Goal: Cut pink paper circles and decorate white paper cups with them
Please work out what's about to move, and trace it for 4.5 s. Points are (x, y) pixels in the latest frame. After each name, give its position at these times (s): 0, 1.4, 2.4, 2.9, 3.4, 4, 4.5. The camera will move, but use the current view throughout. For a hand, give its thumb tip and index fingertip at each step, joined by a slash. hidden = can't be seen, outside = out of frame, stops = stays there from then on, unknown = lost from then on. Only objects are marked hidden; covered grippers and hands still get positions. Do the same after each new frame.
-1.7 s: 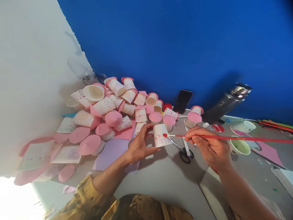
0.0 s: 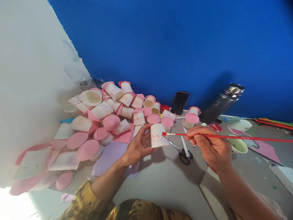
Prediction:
white paper cup with purple and red markings: (159, 136) (160, 137) (160, 136) (163, 140) (161, 138) stops
long red paintbrush: (228, 137) (229, 138) (231, 139) (192, 164) (227, 138) (223, 135) (223, 136)
left hand: (157, 151)/(153, 127) (158, 152)/(155, 129) (158, 153)/(155, 128) (161, 161)/(158, 129) (159, 154)/(155, 129) (160, 156)/(156, 130) (160, 156)/(156, 131)
right hand: (195, 135)/(187, 137) (194, 136)/(187, 138) (202, 131)/(192, 130) (167, 155)/(169, 129) (204, 132)/(192, 126) (195, 135)/(186, 138) (193, 137)/(184, 141)

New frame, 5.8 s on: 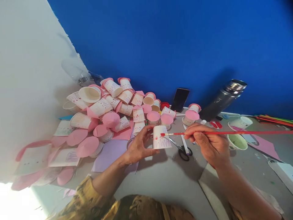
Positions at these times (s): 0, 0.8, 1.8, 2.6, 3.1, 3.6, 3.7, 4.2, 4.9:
long red paintbrush: (227, 133) (229, 133) (231, 132) (233, 131) (236, 130) (237, 132) (237, 132) (239, 132) (239, 132)
right hand: (195, 132)/(186, 136) (197, 132)/(189, 136) (198, 131)/(189, 134) (201, 131)/(191, 135) (204, 129)/(193, 132) (202, 131)/(192, 136) (202, 131)/(192, 135) stops

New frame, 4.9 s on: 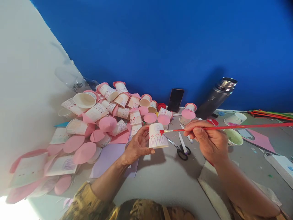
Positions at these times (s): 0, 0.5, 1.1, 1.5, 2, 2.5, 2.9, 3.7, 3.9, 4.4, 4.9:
white paper cup with purple and red markings: (158, 136) (158, 136) (158, 136) (157, 136) (157, 134) (156, 139) (156, 139) (148, 131) (150, 134) (178, 139) (170, 150)
long red paintbrush: (226, 128) (227, 128) (228, 127) (230, 127) (238, 130) (230, 132) (217, 94) (165, 89) (170, 91) stops
left hand: (155, 154)/(152, 126) (155, 153)/(151, 126) (155, 153)/(152, 126) (154, 153)/(152, 126) (156, 148)/(151, 125) (159, 149)/(152, 128) (155, 146)/(156, 131) (151, 138)/(141, 121) (153, 142)/(144, 122) (165, 165)/(156, 127) (169, 165)/(166, 139)
right hand: (194, 128)/(186, 132) (195, 128)/(186, 132) (196, 128)/(187, 131) (200, 126)/(190, 131) (200, 125)/(191, 127) (193, 124)/(188, 126) (191, 99)/(186, 104) (160, 96)/(163, 95) (162, 125)/(158, 108) (181, 160)/(174, 127) (175, 170)/(171, 133)

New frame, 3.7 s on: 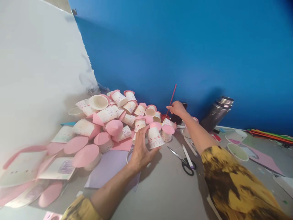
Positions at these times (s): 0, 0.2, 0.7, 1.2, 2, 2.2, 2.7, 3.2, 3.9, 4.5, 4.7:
white paper cup with purple and red markings: (155, 137) (157, 140) (187, 146) (178, 158) (168, 147) (165, 146) (162, 145) (144, 135) (162, 142) (163, 145) (163, 145)
long red paintbrush: (171, 101) (176, 103) (176, 103) (176, 103) (176, 103) (176, 103) (173, 102) (196, 113) (213, 139) (210, 140) (211, 141)
left hand: (157, 146)/(150, 126) (159, 149)/(153, 128) (174, 174)/(165, 133) (177, 175)/(174, 145) (166, 158)/(163, 138) (161, 155)/(159, 135) (156, 157)/(153, 133) (141, 144)/(136, 126) (157, 153)/(160, 130) (160, 156)/(161, 134) (159, 157)/(162, 135)
right hand: (166, 107)/(168, 107) (169, 133)/(165, 117) (192, 167)/(182, 135) (184, 181)/(178, 141) (185, 120)/(183, 122) (183, 96)/(184, 99) (171, 101)/(172, 104) (198, 109)/(194, 112) (208, 136)/(207, 140) (201, 138)/(199, 141) (201, 139)/(199, 142)

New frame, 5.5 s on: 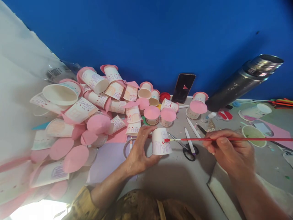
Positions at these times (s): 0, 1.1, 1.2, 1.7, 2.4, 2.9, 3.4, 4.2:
white paper cup with purple and red markings: (161, 141) (163, 140) (163, 140) (163, 140) (159, 136) stops
long red paintbrush: (229, 139) (235, 137) (235, 138) (237, 138) (252, 130) (245, 131) (247, 129) (269, 100)
left hand: (159, 154)/(158, 129) (161, 153)/(158, 127) (161, 153)/(157, 127) (161, 153)/(157, 127) (158, 152)/(151, 123) stops
right hand: (216, 137)/(211, 139) (222, 134)/(217, 137) (220, 135)/(216, 138) (224, 134)/(218, 137) (234, 122)/(226, 127) (220, 127)/(213, 129) (219, 125)/(213, 128) (236, 92)/(229, 98)

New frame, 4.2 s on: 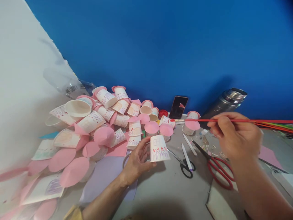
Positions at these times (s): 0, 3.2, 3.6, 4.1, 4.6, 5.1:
white paper cup with purple and red markings: (159, 149) (161, 156) (163, 155) (168, 155) (163, 150) (174, 168)
long red paintbrush: (233, 120) (173, 98) stops
left hand: (157, 165)/(153, 138) (160, 162)/(163, 149) (160, 161)/(163, 149) (164, 163)/(168, 150) (157, 159)/(154, 141) (169, 184)/(169, 153)

